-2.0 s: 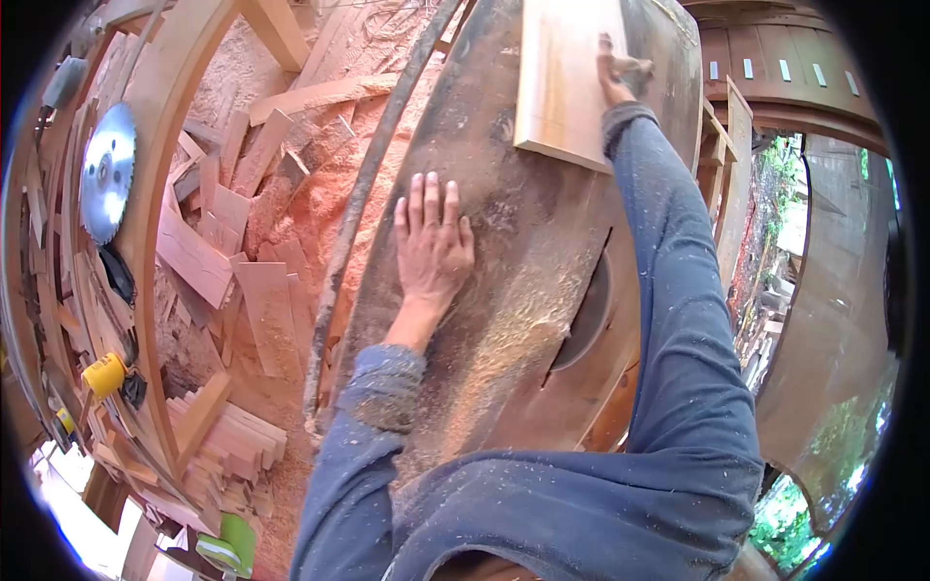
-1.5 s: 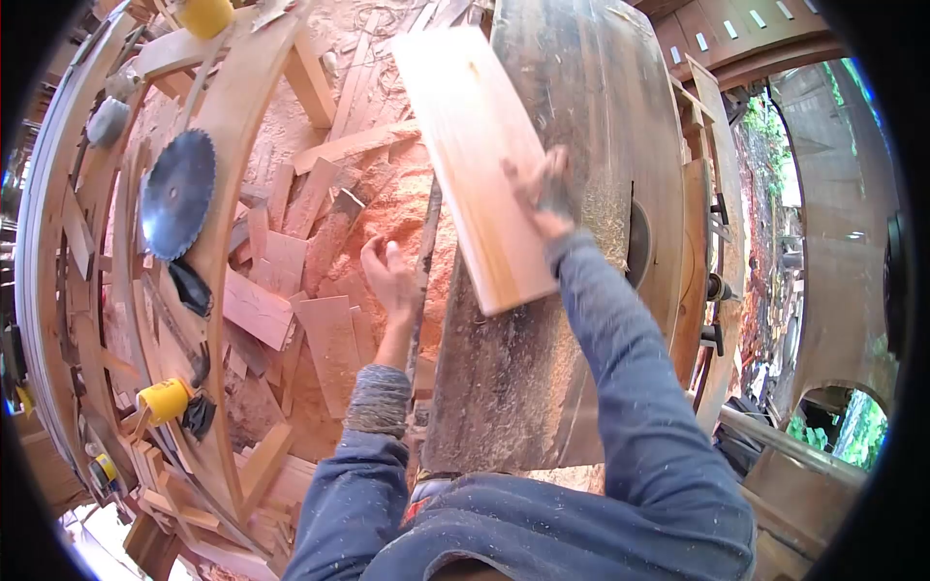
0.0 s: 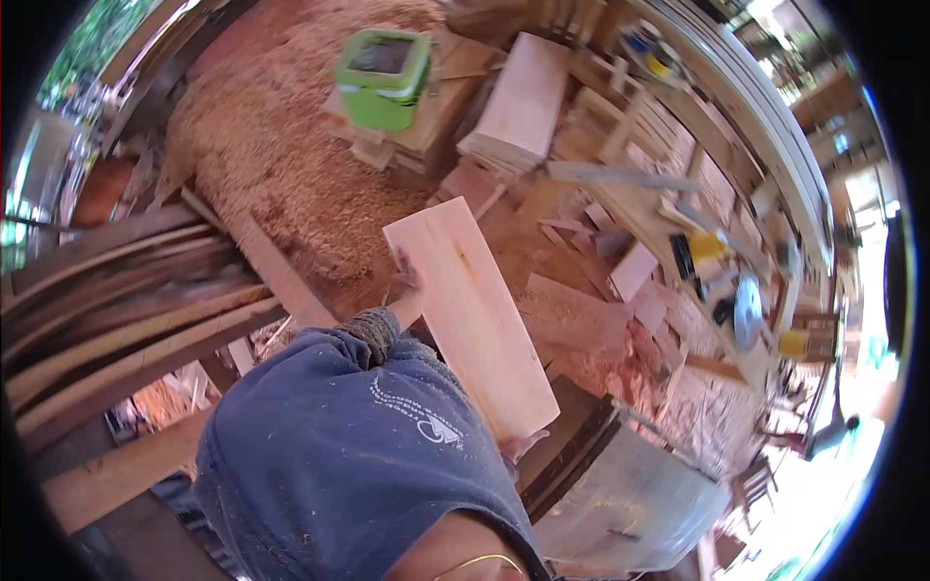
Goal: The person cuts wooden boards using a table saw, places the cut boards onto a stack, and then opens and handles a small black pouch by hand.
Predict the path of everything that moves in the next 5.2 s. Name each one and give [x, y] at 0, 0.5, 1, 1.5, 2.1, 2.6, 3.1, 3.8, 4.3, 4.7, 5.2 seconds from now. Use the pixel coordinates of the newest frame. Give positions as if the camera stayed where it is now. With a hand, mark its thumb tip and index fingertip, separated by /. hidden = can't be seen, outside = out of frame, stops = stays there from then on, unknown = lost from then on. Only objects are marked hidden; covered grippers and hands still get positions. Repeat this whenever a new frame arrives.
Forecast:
light wooden board: [472, 320] [318, 192] [253, 91] [313, 50] [363, 39] [377, 43] [377, 43] [377, 43] hidden hidden hidden
left hand: [417, 248]/[406, 264] [257, 196]/[274, 218] [183, 147]/[194, 159] [293, 51]/[291, 67] [348, 47]/[339, 54] [277, 79]/[272, 84] [317, 155]/[319, 160] [468, 181]/[454, 189] [659, 241]/[660, 240] [684, 256]/[688, 257] [683, 249]/[686, 242]
right hand: [549, 433]/[536, 416] [442, 211]/[431, 218] [324, 127]/[333, 149] [328, 134]/[323, 142] [340, 84]/[334, 91] [311, 153]/[310, 162] [378, 219]/[375, 224] [362, 277]/[353, 277] [529, 333]/[520, 329] [504, 337]/[494, 336] [614, 351]/[608, 350]

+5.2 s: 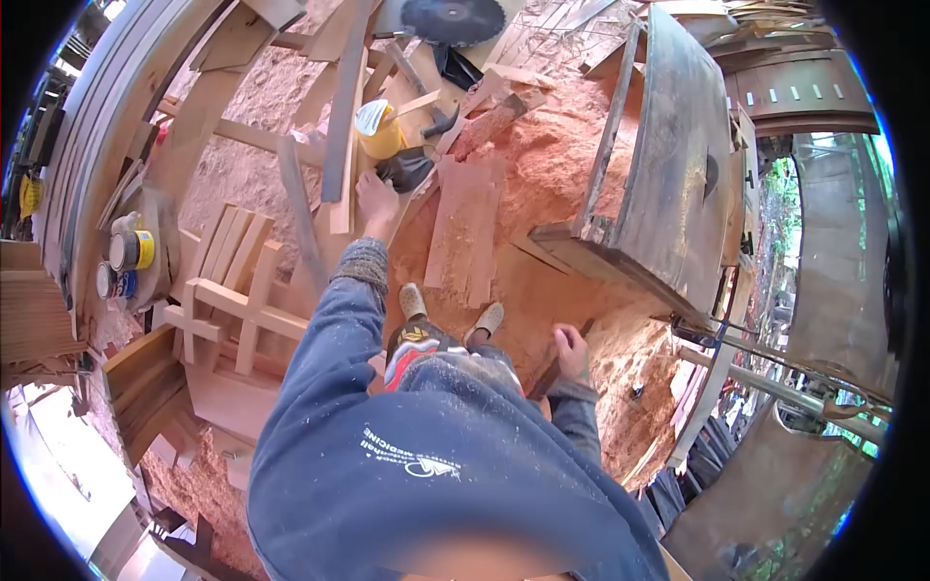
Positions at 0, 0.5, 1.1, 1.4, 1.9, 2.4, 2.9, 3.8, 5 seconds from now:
black cloth pouch with loops (face mask): [405, 168] [431, 205] [533, 290] [560, 300] [574, 318] [562, 295] [591, 333] [562, 343] [577, 350]
left hand: [389, 179]/[375, 172] [416, 191]/[411, 193] [523, 304]/[518, 278] [495, 285]/[486, 261] [587, 309]/[587, 293] [575, 307]/[580, 288] [602, 341]/[603, 337] [588, 330]/[589, 312] [590, 345]/[586, 342]
right hand: [558, 329]/[554, 328] [542, 435]/[538, 442] [561, 274]/[559, 256] [582, 293]/[588, 286] [612, 303]/[613, 295] [635, 335]/[615, 343] [625, 325]/[609, 338] [598, 324]/[613, 298] [611, 335]/[632, 320]

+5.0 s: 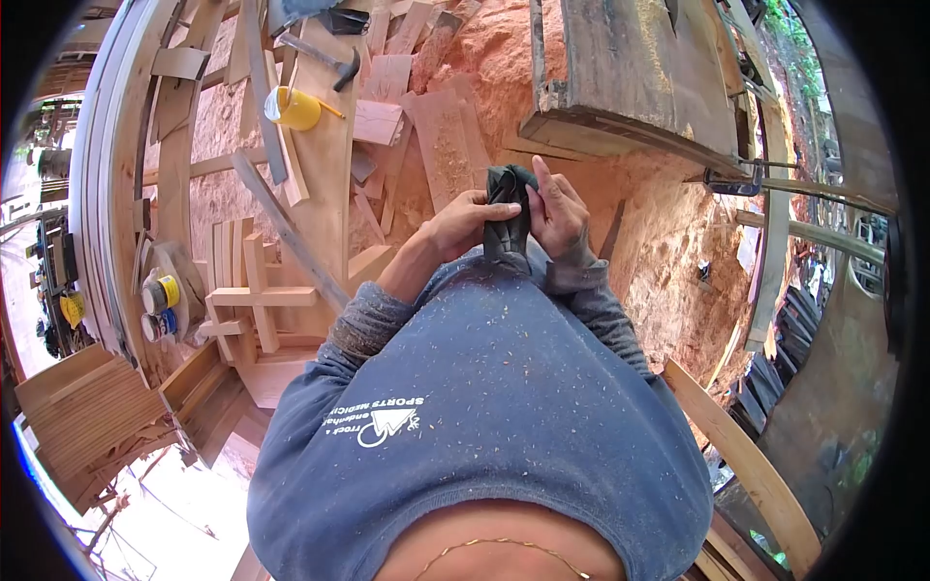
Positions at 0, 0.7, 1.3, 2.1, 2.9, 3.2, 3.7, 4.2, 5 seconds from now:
black cloth pouch with loops (face mask): [506, 218] [510, 210] [498, 203] [508, 200] [520, 210] [538, 188] [542, 207] stops
left hand: [513, 207]/[519, 206] [506, 182]/[510, 155] [494, 148]/[502, 141] [496, 160]/[511, 176] [518, 201]/[525, 191] [527, 213]/[532, 205] [543, 216]/[542, 210] [558, 200]/[553, 194] [563, 222]/[533, 163]
right hand: [534, 186]/[537, 156] [544, 186]/[560, 145] [551, 173]/[538, 151] [516, 185]/[531, 154] [528, 178]/[544, 152] [551, 163]/[579, 141] [557, 170]/[582, 148] [555, 183]/[582, 155] [561, 173]/[581, 155]

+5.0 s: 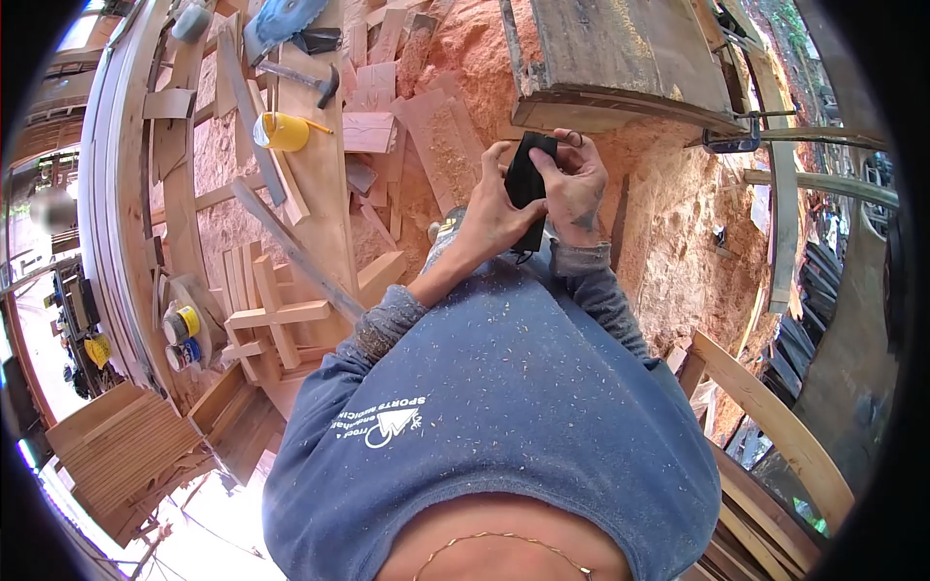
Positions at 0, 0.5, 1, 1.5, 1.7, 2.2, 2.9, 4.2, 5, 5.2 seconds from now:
black cloth pouch with loops (face mask): [526, 183] [525, 164] [507, 187] [506, 168] [506, 180] [512, 180] [497, 182] [482, 157] [482, 164] [496, 173]
left hand: [546, 201]/[508, 146] [522, 191]/[509, 145] [508, 187]/[507, 158] [500, 181]/[492, 157] [513, 183]/[504, 158] [497, 181]/[496, 176] [510, 160]/[499, 167] [473, 147]/[495, 144] [485, 154]/[494, 154] [497, 168]/[510, 159]
right hand: [538, 151]/[555, 131] [530, 150]/[554, 128] [525, 178]/[529, 134] [512, 173]/[528, 128] [517, 165]/[535, 124] [527, 165]/[545, 118] [520, 155]/[528, 115] [501, 181]/[509, 122] [505, 185]/[525, 131] [508, 175]/[533, 125]

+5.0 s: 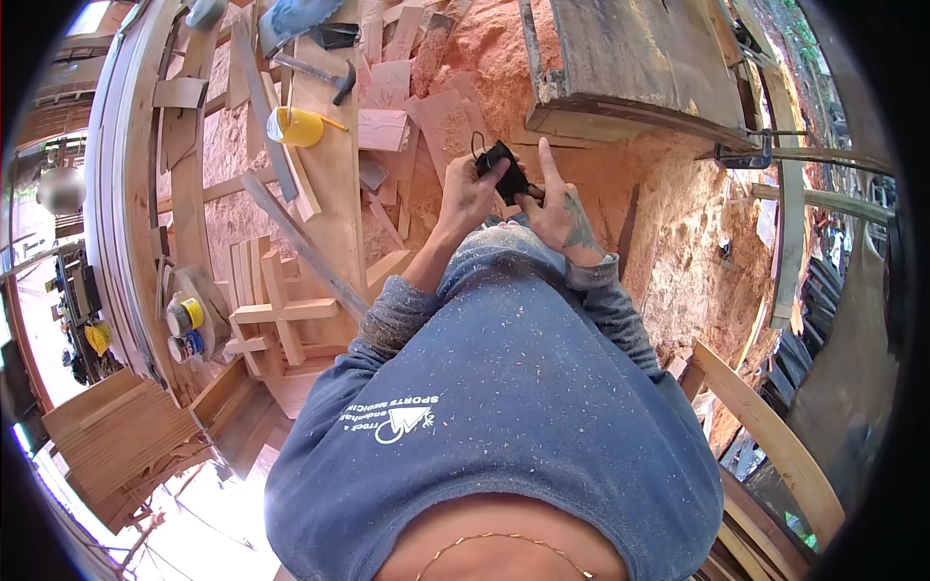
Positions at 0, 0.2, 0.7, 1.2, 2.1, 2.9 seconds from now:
black cloth pouch with loops (face mask): [504, 173] [518, 184] [522, 193] [520, 187] [514, 168] [503, 174]
left hand: [508, 164]/[517, 164] [521, 179]/[533, 171] [520, 201]/[536, 175] [523, 196]/[533, 175] [499, 159]/[510, 165] [486, 164]/[507, 156]
right hand: [526, 195]/[548, 142] [530, 186]/[556, 137] [534, 170]/[551, 139] [539, 164]/[536, 138] [542, 146]/[555, 115] [538, 170]/[532, 136]

